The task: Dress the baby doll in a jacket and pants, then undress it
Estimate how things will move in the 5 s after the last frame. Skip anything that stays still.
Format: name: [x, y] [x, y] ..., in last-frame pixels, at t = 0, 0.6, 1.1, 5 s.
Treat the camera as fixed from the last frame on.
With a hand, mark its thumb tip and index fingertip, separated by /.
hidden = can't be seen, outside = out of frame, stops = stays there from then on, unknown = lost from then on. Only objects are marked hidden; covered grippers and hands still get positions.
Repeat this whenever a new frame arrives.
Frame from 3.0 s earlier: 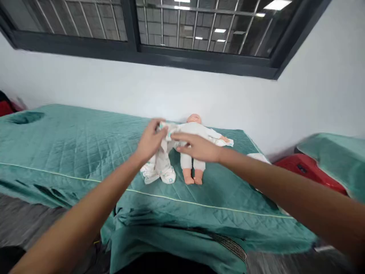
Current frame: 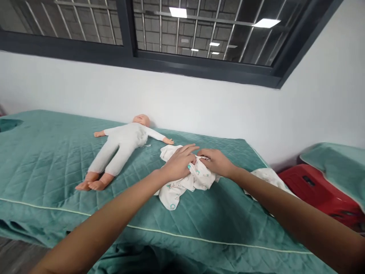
baby pants with teal print: [187, 180] [226, 161] [209, 166] hidden
white baby jacket with teal print: [171, 155] [257, 194] [216, 201] hidden
left hand: [191, 166]/[193, 167] [217, 152]/[221, 141] [200, 178]/[201, 147] unknown
right hand: [201, 159]/[198, 160] [217, 178]/[211, 168] [203, 161]/[189, 150] [198, 181]/[194, 183]

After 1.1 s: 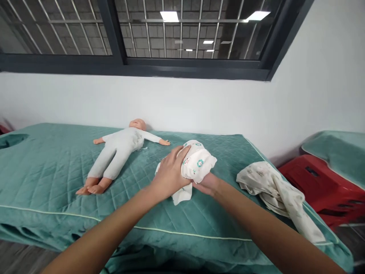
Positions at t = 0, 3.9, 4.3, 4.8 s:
cream wrap jacket with pale print: [263, 183] [263, 183] [263, 183] [250, 176]
right hand: [188, 157]/[177, 148] [190, 178]/[187, 180] [191, 180]/[187, 183] unknown

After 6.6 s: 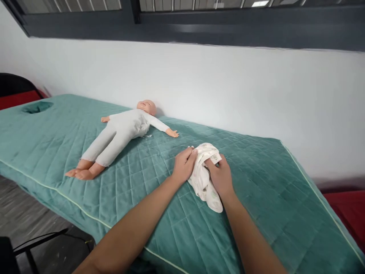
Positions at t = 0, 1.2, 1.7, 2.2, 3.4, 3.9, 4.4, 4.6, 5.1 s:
cream wrap jacket with pale print: [204, 172] [186, 159] [185, 159] hidden [161, 196] hidden hidden hidden hidden
crumpled cream baby pants: hidden [220, 165] [217, 165] [221, 166] [326, 251] stops
right hand: [205, 157]/[206, 157] [214, 168]/[216, 155] [216, 167]/[212, 156] [226, 164]/[220, 157] [216, 163]/[226, 139] unknown

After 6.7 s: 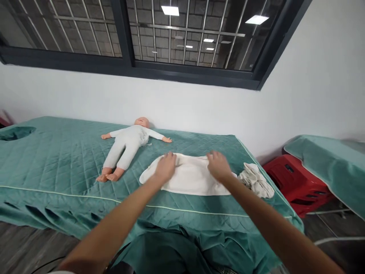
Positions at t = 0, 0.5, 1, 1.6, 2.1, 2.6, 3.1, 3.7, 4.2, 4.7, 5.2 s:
cream wrap jacket with pale print: [191, 175] [190, 174] [189, 170] [191, 166] [194, 162] stops
left hand: [173, 160]/[175, 158] [176, 161]/[172, 154] [176, 157]/[171, 148] [178, 151]/[174, 143] [184, 145]/[179, 139] [185, 144]/[179, 138] [188, 149]/[180, 145] [195, 155]/[192, 150] [197, 151]/[198, 147] [196, 155]/[195, 149] [186, 172]/[185, 164]
right hand: [212, 162]/[207, 155] [197, 164]/[204, 159] [202, 158]/[205, 155] [203, 157]/[205, 150] [202, 149]/[206, 147] [200, 148]/[207, 144] [200, 148]/[206, 147] [198, 153]/[204, 150] [198, 151]/[198, 147] [198, 154]/[201, 150] [201, 176]/[201, 167]

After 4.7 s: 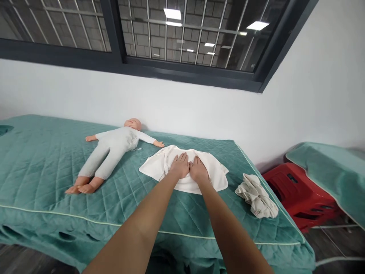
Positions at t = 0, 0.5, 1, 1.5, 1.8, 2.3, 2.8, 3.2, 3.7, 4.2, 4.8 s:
cream wrap jacket with pale print: [188, 168] [185, 169] [185, 171] [184, 170] [187, 169] [191, 168] [194, 172] stops
left hand: [189, 162]/[188, 156] [176, 183]/[176, 173] [158, 183]/[155, 187] [149, 156]/[147, 161] [150, 157]/[146, 163] [168, 159]/[170, 162] [150, 167]/[153, 160] [137, 152]/[145, 147] [142, 154]/[137, 148] [135, 149]/[138, 146] [140, 148]/[141, 144]
right hand: [191, 162]/[196, 156] [192, 189]/[193, 177] [203, 198]/[200, 196] [174, 149]/[174, 150] [176, 148]/[179, 148] [174, 148]/[176, 149] [176, 154]/[179, 149] stops

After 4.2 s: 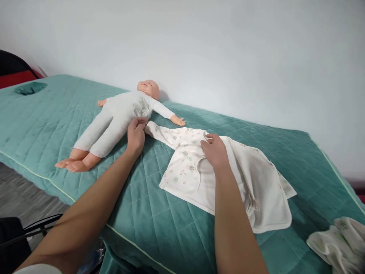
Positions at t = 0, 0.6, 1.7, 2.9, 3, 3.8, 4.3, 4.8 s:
cream wrap jacket with pale print: [222, 178] [222, 177] [221, 178] [209, 171] [207, 171] [217, 174] stops
left hand: [144, 124]/[149, 121] [151, 125]/[152, 119] [170, 136]/[164, 143] [173, 160]/[175, 160] [154, 145]/[154, 147] [166, 150]/[159, 154] [152, 145]/[154, 140] [180, 160]/[189, 158]
right hand: [203, 141]/[204, 136] [203, 142]/[205, 137] [208, 143]/[207, 140] [193, 135]/[196, 127] [187, 140]/[190, 126] [178, 146]/[180, 135] [187, 145]/[185, 132] [190, 145]/[193, 132]

